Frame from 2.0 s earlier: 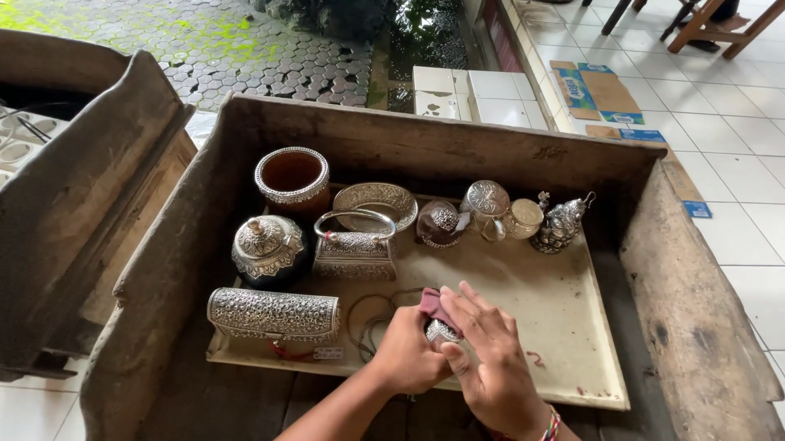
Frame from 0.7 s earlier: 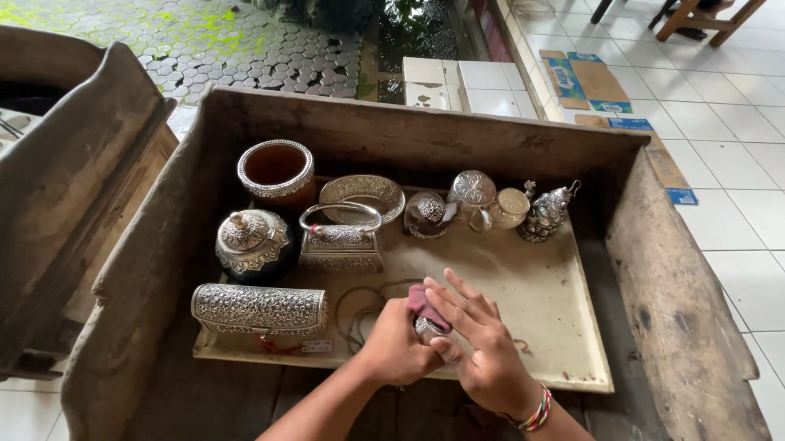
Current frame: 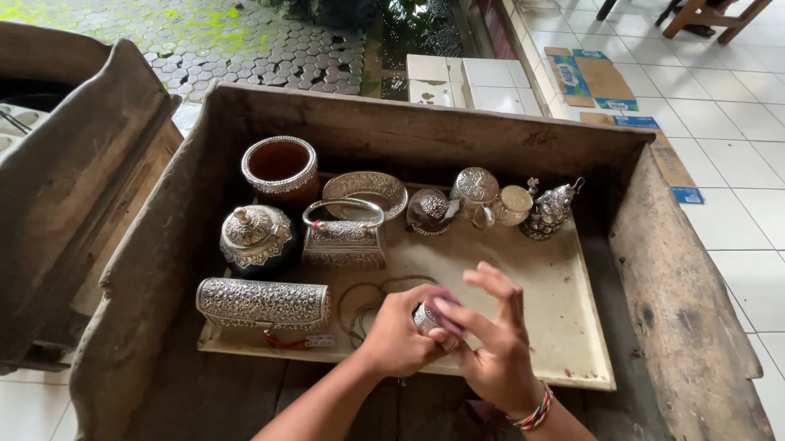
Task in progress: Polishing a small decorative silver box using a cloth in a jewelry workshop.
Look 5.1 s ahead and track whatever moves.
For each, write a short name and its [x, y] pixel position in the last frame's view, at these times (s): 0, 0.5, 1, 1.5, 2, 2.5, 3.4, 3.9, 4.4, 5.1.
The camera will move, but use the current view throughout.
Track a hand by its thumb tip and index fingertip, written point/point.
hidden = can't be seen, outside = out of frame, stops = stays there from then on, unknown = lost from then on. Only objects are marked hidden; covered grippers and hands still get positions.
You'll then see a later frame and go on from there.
small embossed silver cylindrical box: [427, 318] [430, 320] [437, 314] [437, 314] [441, 329] [444, 331] [443, 337] [441, 326] [441, 330] [445, 339]
maroon polishing cloth: [444, 309] [435, 298] [485, 290] [455, 292] [457, 309] [457, 299] [458, 295] [460, 292] [465, 300] [473, 311]
left hand: [452, 338]/[457, 309] [452, 335]/[460, 304] [446, 343]/[457, 307] [450, 344]/[457, 312] [460, 357]/[459, 326] [463, 357]/[455, 332] [455, 360]/[453, 341] [451, 353]/[451, 336] [458, 359]/[450, 338] [454, 362]/[448, 343]
right hand: [438, 331]/[439, 302] [438, 334]/[431, 290] [503, 287]/[495, 300] [471, 296]/[455, 300] [464, 332]/[470, 328] [458, 306]/[459, 314] [458, 304]/[462, 314] [464, 297]/[461, 306] [458, 298]/[462, 311] [458, 307]/[474, 321]

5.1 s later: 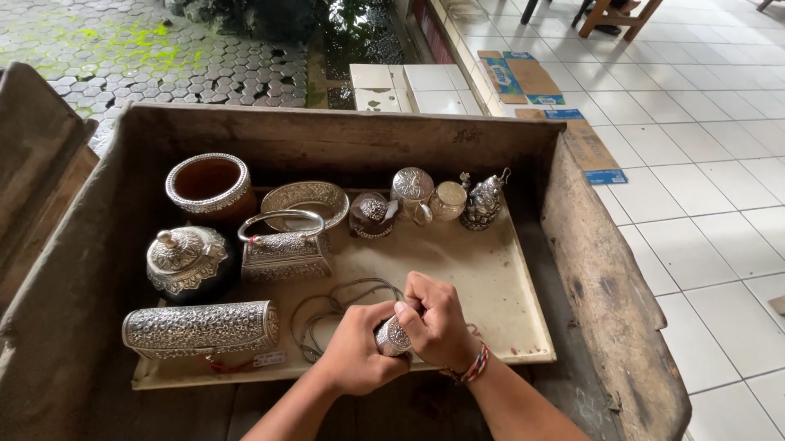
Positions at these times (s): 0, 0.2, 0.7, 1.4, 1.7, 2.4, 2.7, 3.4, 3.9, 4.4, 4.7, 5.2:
small embossed silver cylindrical box: [392, 337] [392, 334] [394, 331] [390, 332] [389, 336] [392, 334] [392, 329] [394, 339] [396, 348] [398, 340] [392, 317] [394, 325]
maroon polishing cloth: [415, 306] [424, 313] [413, 315] [397, 317] [393, 323] [396, 314] [409, 314] [390, 304] [395, 318] [405, 314] [412, 306] [411, 310]
left hand: [403, 358]/[395, 341] [402, 358]/[414, 330] [402, 358]/[404, 335] [401, 356]/[400, 333] [402, 356]/[399, 334] [405, 357]/[403, 330] [404, 355]/[405, 332] [418, 356]/[404, 328] [406, 348]/[406, 312] [410, 351]/[409, 321] [412, 333]/[414, 307] [413, 340]/[416, 298]
right hand: [400, 304]/[418, 315] [396, 308]/[410, 312] [403, 313]/[415, 319] [413, 317]/[399, 314] [402, 322]/[399, 311] [402, 320]/[402, 315] [410, 311]/[403, 306] [402, 301]/[398, 303] [400, 308]/[382, 308] [400, 299]/[393, 301] [410, 294]/[383, 282] [402, 297]/[389, 294]

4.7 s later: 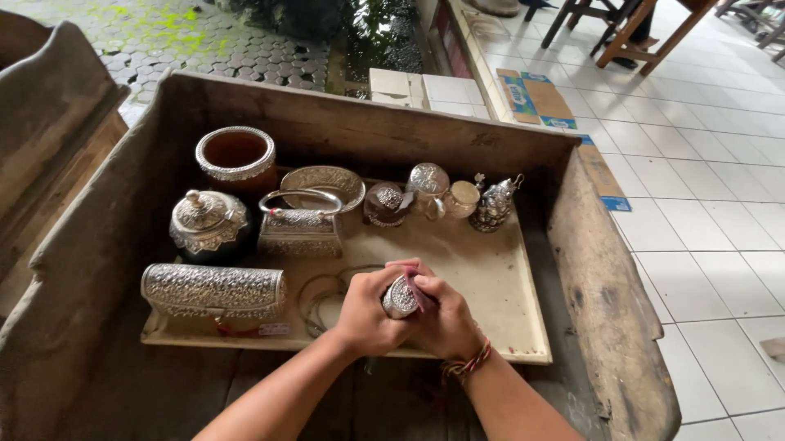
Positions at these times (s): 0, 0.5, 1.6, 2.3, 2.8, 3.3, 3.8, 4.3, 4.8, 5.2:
small embossed silver cylindrical box: [400, 298] [401, 305] [422, 299] [408, 303] [411, 308] [418, 315] [419, 315] [417, 313] [416, 313] [419, 319]
maroon polishing cloth: [418, 292] [418, 293] [430, 279] [429, 294] [431, 293] [429, 295] [427, 296] [425, 291] [429, 297] [428, 300]
left hand: [417, 314]/[422, 290] [418, 320]/[425, 281] [443, 318]/[433, 288] [421, 322]/[432, 284] [429, 332]/[432, 295] [432, 334]/[430, 299] [428, 332]/[431, 298] [429, 331]/[434, 302] [429, 331]/[427, 306] [433, 335]/[438, 289]
right hand: [418, 279]/[392, 265] [411, 280]/[398, 276] [422, 262]/[410, 268] [425, 284]/[396, 272] [424, 280]/[404, 272] [426, 276]/[417, 283] [424, 277]/[420, 288] [427, 279]/[408, 275] [426, 276]/[401, 280] [425, 281]/[413, 286]

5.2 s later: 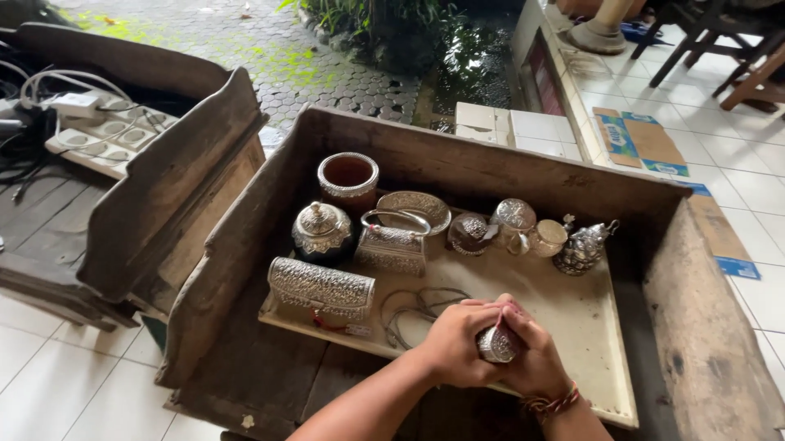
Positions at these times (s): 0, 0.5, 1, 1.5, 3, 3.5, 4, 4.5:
small embossed silver cylindrical box: [497, 344] [496, 342] [497, 343] [494, 339] [488, 331] [487, 328] [487, 330] [490, 345]
left hand: [509, 363]/[519, 319] [508, 364]/[516, 327] [513, 362]/[514, 331] [513, 364]/[526, 317] [499, 358]/[521, 317] [500, 357]/[519, 314] [498, 358]/[520, 315] [509, 369]/[518, 347]
right hand: [505, 309]/[493, 313] [505, 310]/[488, 308] [508, 310]/[490, 306] [507, 308]/[493, 304] [507, 315]/[475, 299] [504, 323]/[474, 296] [503, 324]/[475, 297] [503, 309]/[475, 307]

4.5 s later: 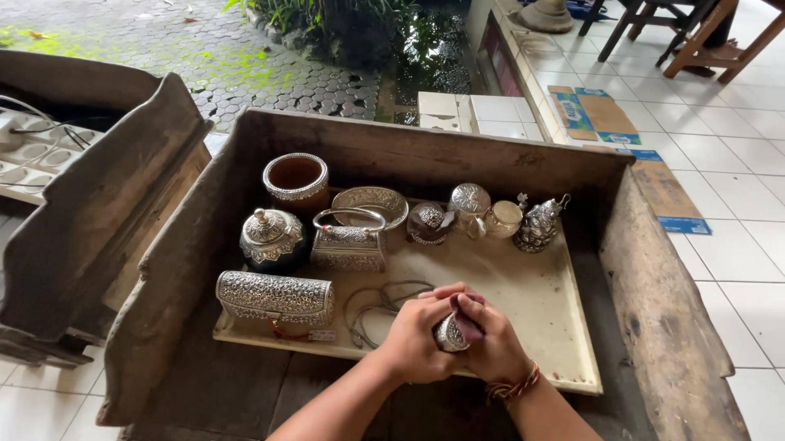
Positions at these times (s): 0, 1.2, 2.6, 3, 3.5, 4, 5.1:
left hand: [471, 355]/[477, 332] [461, 348]/[483, 305] [470, 351]/[473, 319] [467, 351]/[482, 311] [475, 352]/[471, 321] [467, 346]/[452, 342] [471, 358]/[469, 327]

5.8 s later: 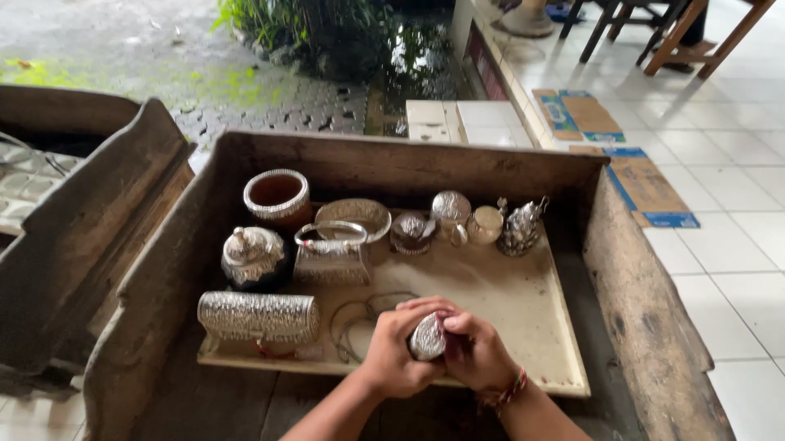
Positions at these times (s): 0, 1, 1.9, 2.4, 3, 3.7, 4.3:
left hand: [438, 363]/[460, 320] [453, 365]/[455, 326] [449, 364]/[453, 332] [467, 372]/[462, 321] [464, 369]/[457, 333] [446, 362]/[457, 323] [447, 365]/[458, 328]
right hand: [439, 329]/[434, 328] [438, 316]/[417, 315] [441, 317]/[406, 309] [438, 316]/[412, 311] [439, 310]/[412, 313] [443, 324]/[411, 307] [439, 321]/[409, 314]

